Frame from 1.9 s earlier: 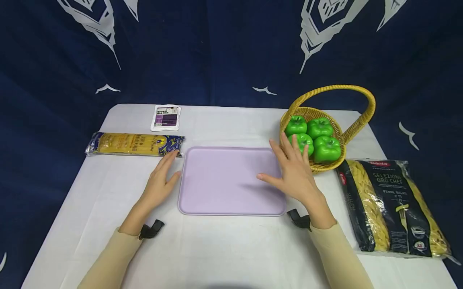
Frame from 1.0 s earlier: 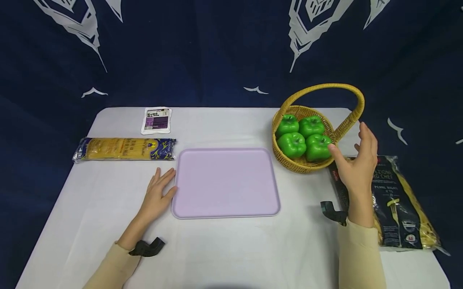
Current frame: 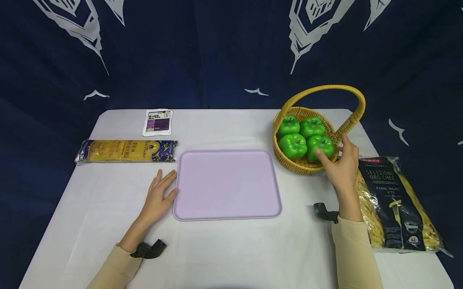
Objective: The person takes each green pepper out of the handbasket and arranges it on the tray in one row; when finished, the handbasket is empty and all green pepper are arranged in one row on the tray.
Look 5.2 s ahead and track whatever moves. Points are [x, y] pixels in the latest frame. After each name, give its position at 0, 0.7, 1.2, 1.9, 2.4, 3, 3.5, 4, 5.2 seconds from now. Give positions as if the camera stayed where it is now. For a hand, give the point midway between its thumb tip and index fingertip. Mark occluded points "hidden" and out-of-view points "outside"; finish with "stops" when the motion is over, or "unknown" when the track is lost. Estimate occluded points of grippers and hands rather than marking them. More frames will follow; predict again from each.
green bell pepper: [320, 148] [320, 148] [320, 148] [319, 147] [331, 140] [290, 145] [226, 158] [192, 171] [184, 174]
right hand: [336, 142] [333, 145] [327, 147] [328, 147] [339, 141] [302, 147] [235, 158] [201, 170] [196, 172]

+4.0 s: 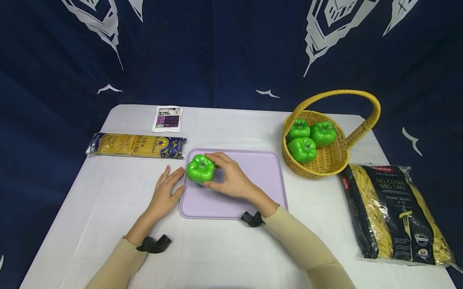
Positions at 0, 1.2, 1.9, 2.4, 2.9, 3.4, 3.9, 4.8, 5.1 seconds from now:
right hand: [210, 169] [204, 170] [210, 169] [255, 160] [327, 142] [330, 143] [324, 144] [316, 146] [314, 147]

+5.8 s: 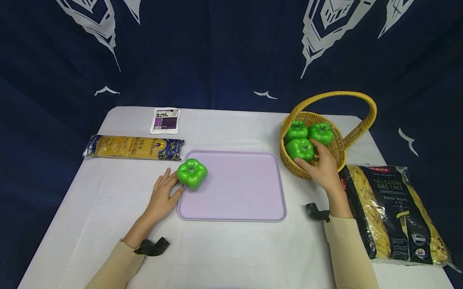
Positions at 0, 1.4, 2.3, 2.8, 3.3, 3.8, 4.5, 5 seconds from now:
green bell pepper: [300, 149] [264, 160] [223, 172] stops
right hand: [310, 149] [273, 158] [228, 171] [229, 172] [249, 170] [321, 139] [338, 126] [334, 128]

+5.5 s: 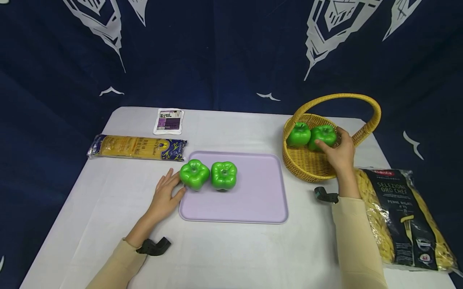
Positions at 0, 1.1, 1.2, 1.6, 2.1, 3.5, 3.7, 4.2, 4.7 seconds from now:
green bell pepper: [323, 137] [324, 138] [324, 138] [328, 140] [329, 150] [254, 174] stops
right hand: [334, 133] [333, 134] [334, 134] [340, 137] [338, 149] [261, 173] [261, 175] [265, 171] [294, 154]

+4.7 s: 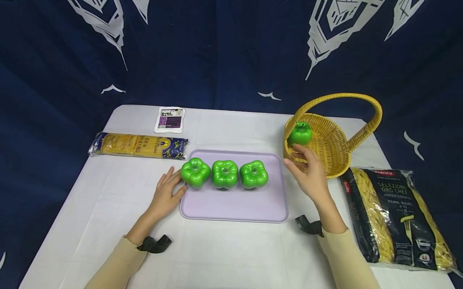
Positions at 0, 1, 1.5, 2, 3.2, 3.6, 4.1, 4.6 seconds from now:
green bell pepper: [300, 133] [300, 133] [300, 133] [300, 133] [301, 133] [304, 134] [319, 141] [306, 158]
right hand: [295, 153] [326, 127] [321, 128] [313, 129] [308, 129] [313, 130] [328, 138] [318, 157]

